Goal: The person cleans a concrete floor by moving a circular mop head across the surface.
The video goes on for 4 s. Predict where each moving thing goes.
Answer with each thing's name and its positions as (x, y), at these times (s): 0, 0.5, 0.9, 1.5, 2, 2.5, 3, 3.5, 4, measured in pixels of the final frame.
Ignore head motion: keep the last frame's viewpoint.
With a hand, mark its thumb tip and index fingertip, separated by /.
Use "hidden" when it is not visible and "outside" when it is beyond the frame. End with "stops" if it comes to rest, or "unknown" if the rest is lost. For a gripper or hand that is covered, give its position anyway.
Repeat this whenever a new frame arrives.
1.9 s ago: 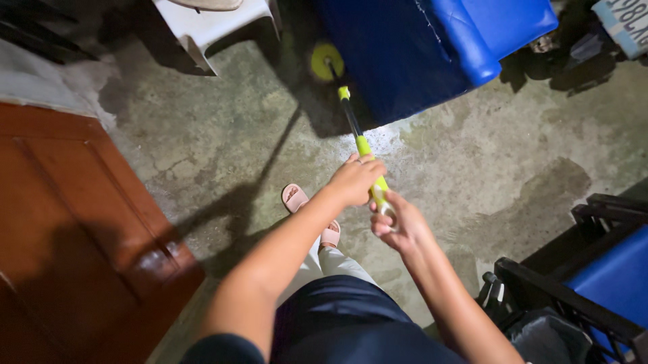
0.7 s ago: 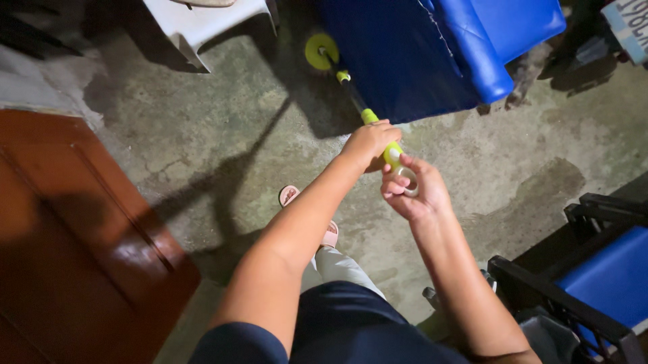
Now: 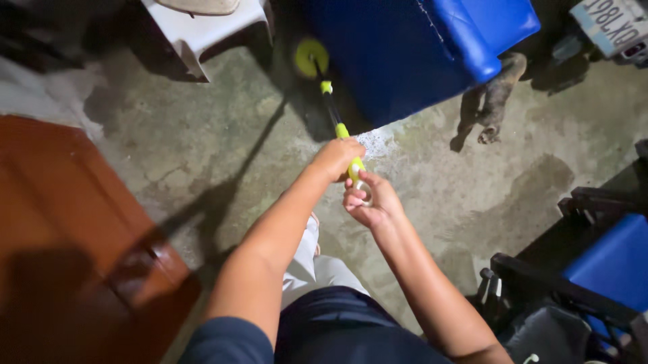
lime green spin mop: (337, 119) (320, 215) (299, 194) (254, 119) (246, 93) (272, 52) (257, 102) (265, 88) (280, 80)
left hand: (353, 165)/(357, 159) (344, 260)/(351, 249) (325, 248)/(331, 233) (269, 186)/(271, 180) (266, 154)/(267, 148) (293, 110)/(298, 102) (269, 174)/(274, 164) (277, 151)/(280, 143) (294, 130)/(295, 130)
right hand: (360, 173)/(354, 175) (354, 277)/(345, 276) (327, 258)/(320, 259) (248, 198)/(253, 194) (242, 158)/(249, 160) (289, 96)/(283, 101) (259, 170)/(243, 179) (267, 150)/(266, 152) (280, 136)/(276, 137)

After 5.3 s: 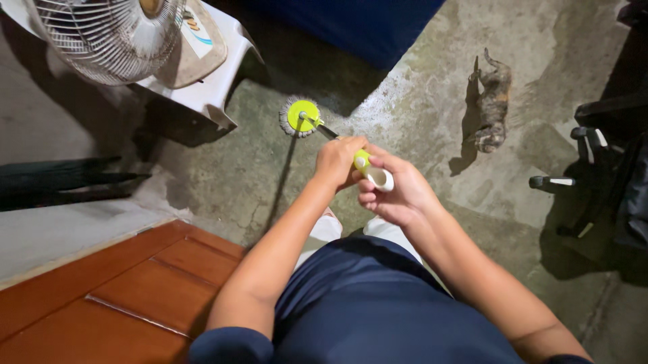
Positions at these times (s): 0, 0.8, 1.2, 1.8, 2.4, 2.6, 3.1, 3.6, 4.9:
lime green spin mop: (331, 134) (333, 154) (344, 159) (326, 151) (353, 145) (412, 160) (443, 155) (458, 138) (438, 68)
left hand: (364, 167)/(363, 152) (375, 168)/(363, 152) (398, 177)/(395, 163) (373, 172)/(376, 165) (391, 166)/(389, 159) (444, 185)/(438, 177) (457, 173)/(453, 163) (476, 156)/(469, 146) (456, 85)/(452, 68)
right hand: (374, 158)/(362, 162) (390, 166)/(368, 167) (388, 179)/(380, 169) (391, 186)/(380, 194) (413, 178)/(403, 185) (481, 205)/(472, 214) (509, 185)/(497, 192) (527, 170)/(520, 176) (502, 76)/(497, 82)

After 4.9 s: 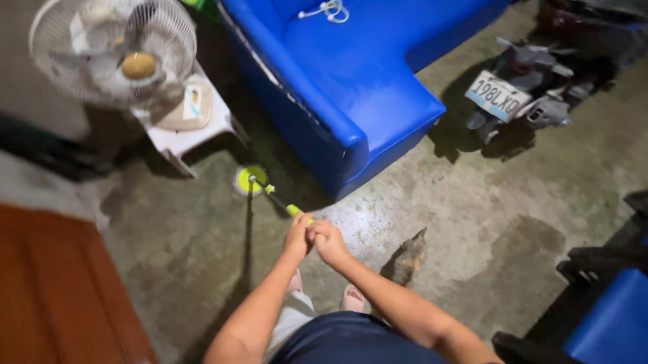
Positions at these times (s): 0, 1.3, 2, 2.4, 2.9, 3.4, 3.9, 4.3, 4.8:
lime green spin mop: (285, 204) (345, 225) (302, 254) (283, 267) (281, 299) (286, 305) (246, 340) (255, 348) (243, 326)
left hand: (311, 228)/(312, 214) (381, 240)/(380, 238) (338, 256)/(340, 253) (310, 272)/(310, 269) (320, 296)/(318, 291) (290, 294)/(290, 291) (288, 330)/(284, 326) (302, 339)/(301, 336) (282, 317)/(280, 308)
right hand: (318, 236)/(312, 238) (397, 255)/(393, 260) (358, 279)/(360, 285) (322, 304)/(321, 306) (334, 331)/(336, 335) (300, 328)/(304, 334) outside outside outside

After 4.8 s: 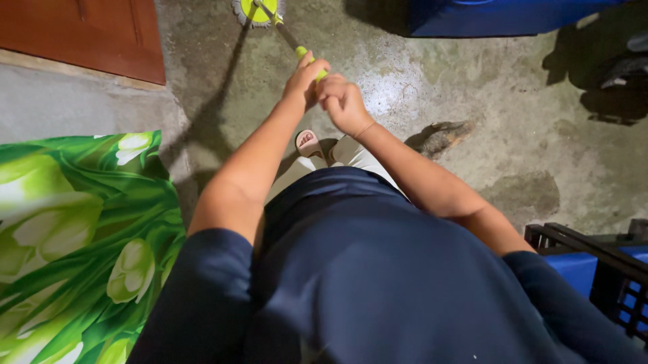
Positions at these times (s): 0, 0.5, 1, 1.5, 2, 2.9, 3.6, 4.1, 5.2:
lime green spin mop: (295, 44) (346, 73) (348, 81) (317, 41) (360, 78) (379, 73) (417, 116) (441, 132) (441, 168)
left hand: (322, 79)/(327, 67) (373, 114)/(376, 108) (375, 116)/(372, 117) (336, 81)/(339, 70) (371, 126)/(378, 108) (385, 106)/(386, 101) (418, 145)/(419, 145) (446, 157)/(444, 159) (441, 204)/(443, 195)
right hand: (329, 102)/(326, 107) (383, 135)/(375, 137) (379, 150)/(375, 143) (341, 98)/(340, 99) (377, 146)/(373, 145) (382, 140)/(381, 140) (425, 180)/(421, 178) (457, 193)/(450, 193) (462, 240)/(459, 240)

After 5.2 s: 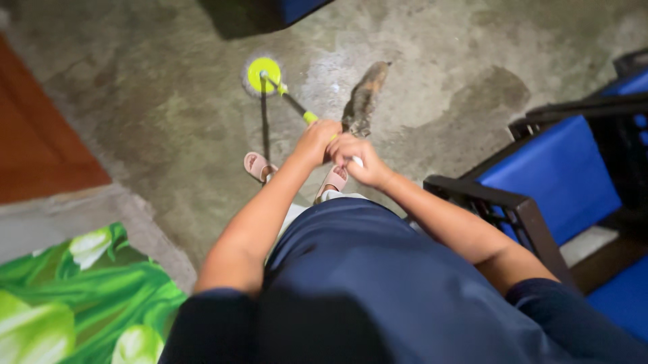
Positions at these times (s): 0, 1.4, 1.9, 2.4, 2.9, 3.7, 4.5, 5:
lime green spin mop: (301, 109) (277, 154) (267, 169) (255, 164) (310, 159) (325, 132) (253, 131) (310, 125)
left hand: (340, 144)/(337, 134) (327, 164)/(322, 162) (318, 170)/(316, 167) (296, 170)/(299, 167) (359, 167)/(352, 162) (369, 127)/(367, 125) (299, 120)/(294, 120) (341, 99)/(337, 100)
right hand: (349, 163)/(345, 165) (343, 192)/(341, 193) (323, 204)/(324, 205) (306, 208)/(304, 209) (377, 195)/(371, 196) (410, 140)/(409, 142) (319, 137)/(321, 136) (382, 100)/(382, 104)

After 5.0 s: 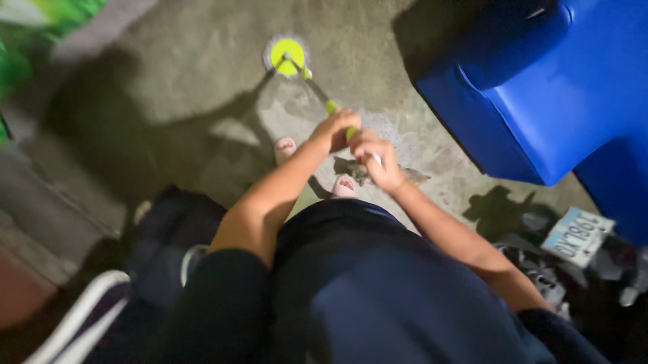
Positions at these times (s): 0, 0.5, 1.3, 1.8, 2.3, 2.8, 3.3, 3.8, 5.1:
lime green spin mop: (324, 98) (350, 160) (309, 190) (298, 244) (270, 254) (268, 266) (330, 253) (321, 235) (427, 292)
left hand: (356, 132)/(354, 128) (388, 186)/(382, 179) (355, 182)/(349, 183) (344, 239)/(337, 233) (306, 232)/(298, 229) (306, 250)/(300, 247) (365, 250)/(364, 247) (347, 228)/(338, 212) (442, 288)/(440, 281)
right hand: (362, 158)/(358, 159) (408, 218)/(402, 217) (373, 230)/(367, 232) (361, 282)/(356, 284) (319, 288)/(317, 288) (321, 302)/(320, 304) (388, 314)/(387, 316) (364, 282)/(362, 282) (474, 347)/(472, 346)

